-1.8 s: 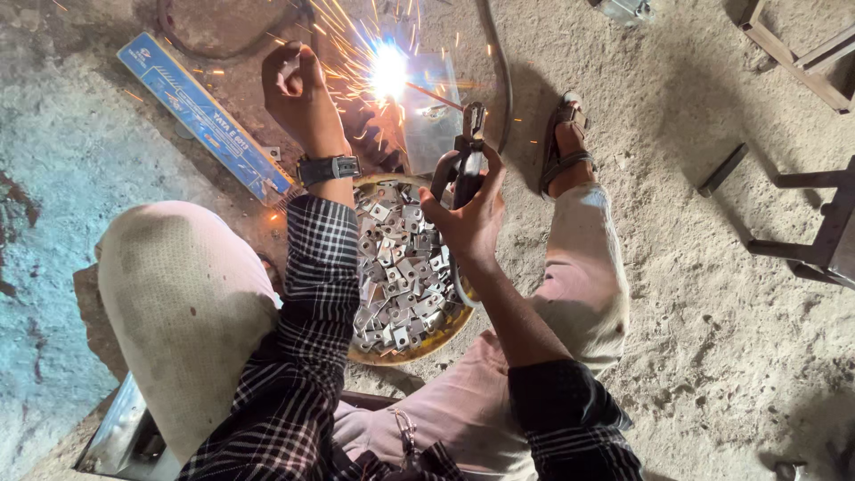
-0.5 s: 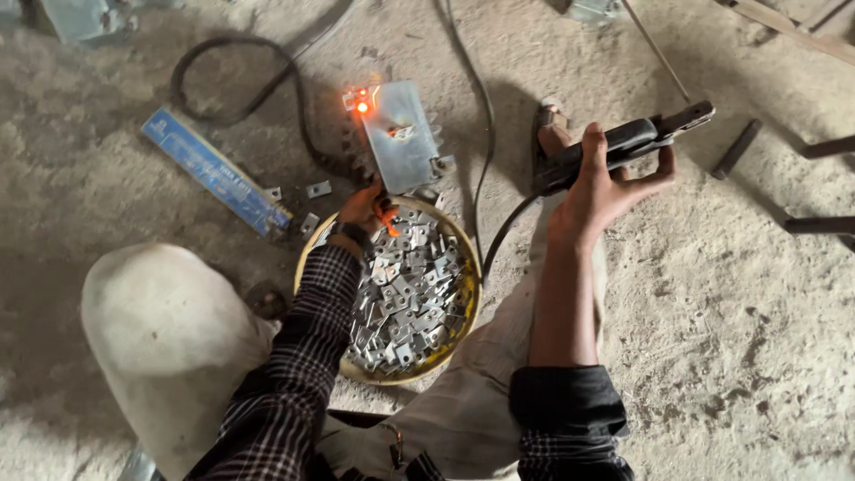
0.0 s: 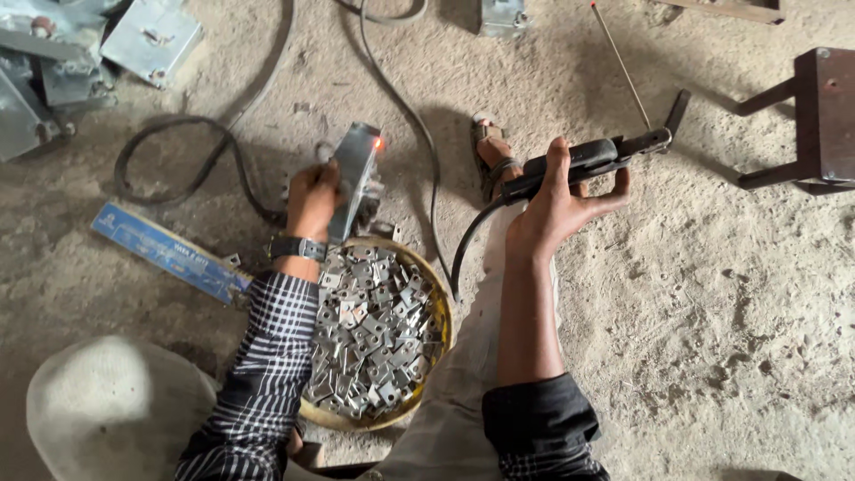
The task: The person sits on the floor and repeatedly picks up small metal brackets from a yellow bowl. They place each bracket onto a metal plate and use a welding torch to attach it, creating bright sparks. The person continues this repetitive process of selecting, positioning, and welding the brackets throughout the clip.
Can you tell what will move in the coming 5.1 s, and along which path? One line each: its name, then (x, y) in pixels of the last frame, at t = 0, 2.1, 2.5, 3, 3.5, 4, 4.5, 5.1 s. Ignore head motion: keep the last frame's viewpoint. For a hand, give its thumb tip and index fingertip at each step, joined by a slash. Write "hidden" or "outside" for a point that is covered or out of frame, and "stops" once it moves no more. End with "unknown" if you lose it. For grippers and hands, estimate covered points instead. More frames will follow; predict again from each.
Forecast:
black welding electrode holder: (585, 160) (468, 162) (501, 153) (507, 138) (497, 132) (474, 149) (461, 151) (438, 154)
galvanized metal plate box: hidden outside (152, 475) (256, 154) (334, 187) stops
left hand: (334, 161)/(339, 182) outside (148, 436)/(142, 440) (241, 152)/(250, 155) (336, 223)/(346, 220) (362, 271)/(362, 273) (392, 274)/(390, 269) (395, 267)/(393, 266)
right hand: (559, 149)/(618, 161) (453, 140)/(515, 120) (478, 149)/(531, 128) (474, 142)/(528, 125) (466, 142)/(519, 120) (451, 156)/(508, 123) (436, 168)/(491, 129) (415, 180)/(460, 135)

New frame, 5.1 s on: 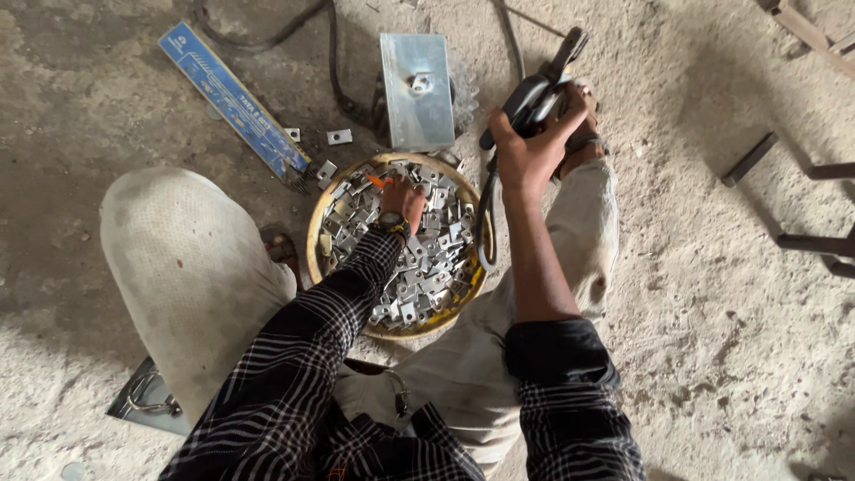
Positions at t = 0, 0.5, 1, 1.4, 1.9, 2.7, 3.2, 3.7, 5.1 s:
black welding electrode holder: (537, 96) (505, 98) (493, 105) (471, 106) (459, 113) (454, 117) (460, 114) (449, 115) (436, 132)
left hand: (418, 198)/(415, 196) (410, 190)/(407, 186) (384, 51)/(382, 52) (378, 56)/(372, 66) (378, 61)/(371, 68) (377, 72)/(366, 73) (369, 84)/(368, 72) (377, 65)/(371, 72) (295, 9)/(291, 5)
right hand: (502, 115)/(568, 84) (468, 118)/(532, 87) (456, 128)/(518, 94) (432, 134)/(494, 90) (421, 140)/(475, 96) (416, 144)/(468, 100) (426, 141)/(471, 98) (415, 147)/(460, 95) (401, 162)/(443, 111)

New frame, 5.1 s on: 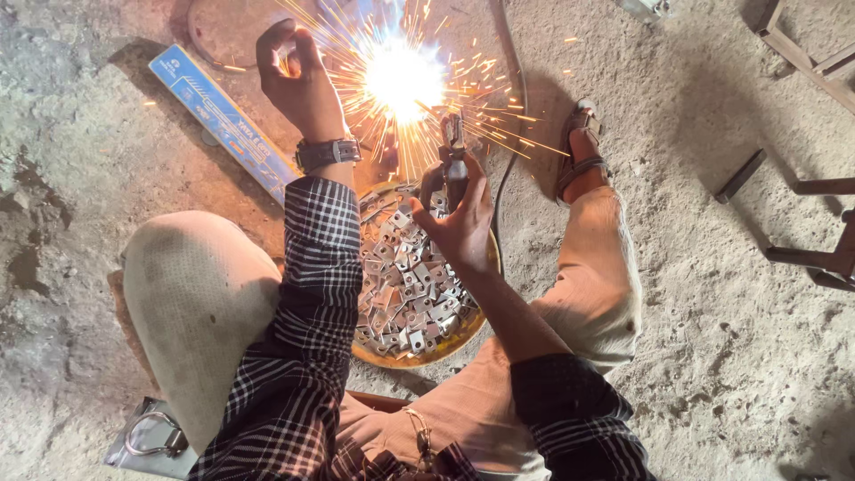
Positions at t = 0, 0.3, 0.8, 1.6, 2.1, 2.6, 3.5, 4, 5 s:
black welding electrode holder: (453, 171) (451, 171) (480, 155) (717, 163) (696, 157) (640, 155) (639, 149) (527, 145) (485, 148)
galvanized metal plate box: (427, 127) (427, 127) (427, 127) (380, 86) (415, 109) (440, 126) stops
small metal bracket: hidden hidden (390, 74) (436, 125) (455, 146) (477, 155) (477, 155) hidden hidden
left hand: (300, 32)/(296, 27) (302, 31)/(298, 28) (337, 26)/(327, 19) (412, 151)/(421, 125) (366, 48)/(347, 33) (384, 184)/(368, 174) (403, 221)/(400, 205) (403, 96)/(393, 91) (392, 83)/(385, 89)
right hand: (414, 199)/(462, 152) (413, 199)/(466, 153) (433, 167)/(496, 137) (685, 143)/(758, 166) (666, 144)/(736, 159) (630, 131)/(705, 142) (606, 144)/(684, 142) (488, 156)/(555, 132) (443, 171)/(505, 134)

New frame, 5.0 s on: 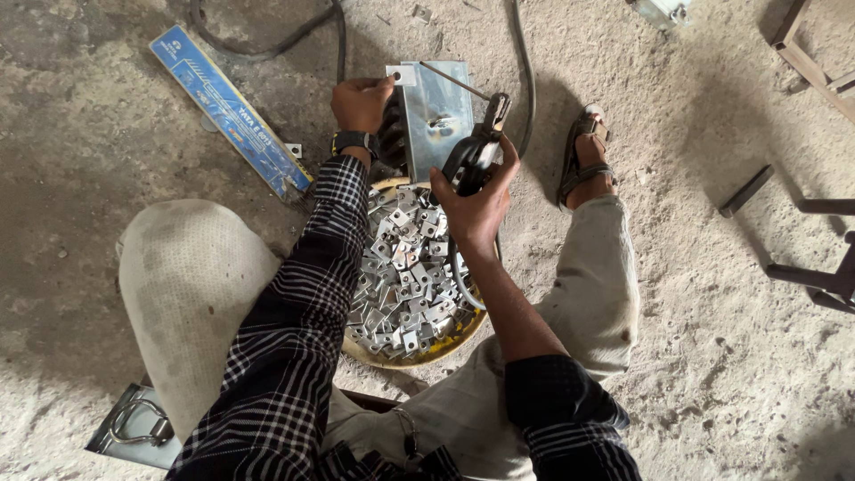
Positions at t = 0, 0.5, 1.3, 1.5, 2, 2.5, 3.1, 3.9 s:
black welding electrode holder: (480, 151) (480, 152) (474, 149) (479, 150) (459, 172) (452, 176) (450, 173) (678, 173)
galvanized metal plate box: (438, 120) (438, 120) (438, 120) (438, 120) (438, 120) (438, 120) (438, 120) (409, 106)
small metal bracket: (401, 75) (398, 79) (398, 78) (399, 78) (399, 78) hidden hidden (364, 55)
left hand: (389, 79)/(382, 84) (388, 82)/(382, 83) (377, 84)/(369, 83) (360, 75)/(367, 77) (354, 55)/(336, 55) (312, 30)/(300, 23) (313, 29)/(306, 27) (374, 143)/(375, 158)
right hand: (437, 171)/(501, 137) (438, 175)/(493, 137) (433, 176)/(488, 130) (434, 171)/(494, 134) (409, 196)/(475, 157) (405, 201)/(457, 157) (404, 197)/(461, 155) (663, 152)/(712, 179)

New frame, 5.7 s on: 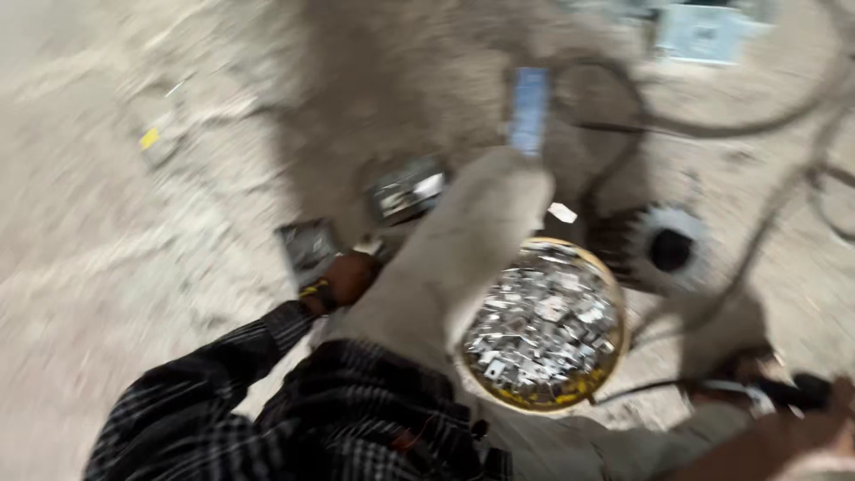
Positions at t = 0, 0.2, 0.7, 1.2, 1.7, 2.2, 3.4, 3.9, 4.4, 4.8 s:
black welding electrode holder: (795, 393) (792, 392) (786, 390) (803, 398) (819, 413) outside (802, 373) (790, 364) (767, 336) (726, 307)
galvanized metal plate box: (407, 188) (407, 188) (407, 188) (410, 192) (502, 134) (680, 227) (685, 256) stops
small metal bracket: hidden hidden hidden hidden hidden hidden hidden hidden (631, 200) (660, 220)
left hand: (377, 272)/(379, 265) (378, 297)/(379, 285) (350, 247)/(348, 242) (393, 221)/(389, 210) (512, 119)/(500, 107) (614, 221)/(618, 230) (570, 297)/(574, 292) (561, 278)/(567, 274) (618, 202)/(615, 196) (654, 211)/(641, 203)

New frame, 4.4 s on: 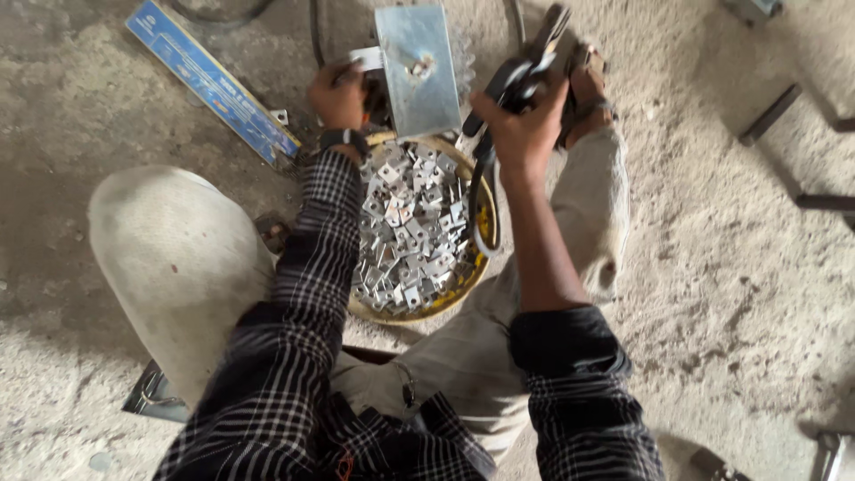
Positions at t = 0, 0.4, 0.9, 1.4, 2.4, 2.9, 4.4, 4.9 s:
black welding electrode holder: (521, 80) (474, 91) (457, 97) (453, 96) (459, 103) (448, 103) (449, 103) (440, 108)
small metal bracket: (366, 59) (400, 50) (391, 40) (387, 41) (389, 39) hidden (386, 39) (388, 38)
left hand: (358, 72)/(353, 69) (387, 49)/(375, 52) (381, 46)/(376, 53) stops
right hand: (476, 97)/(541, 68) (431, 115)/(495, 72) (420, 123)/(478, 75) (414, 127)/(467, 74) (424, 121)/(478, 82) (412, 125)/(454, 76) (408, 133)/(459, 82) (402, 138)/(450, 84)

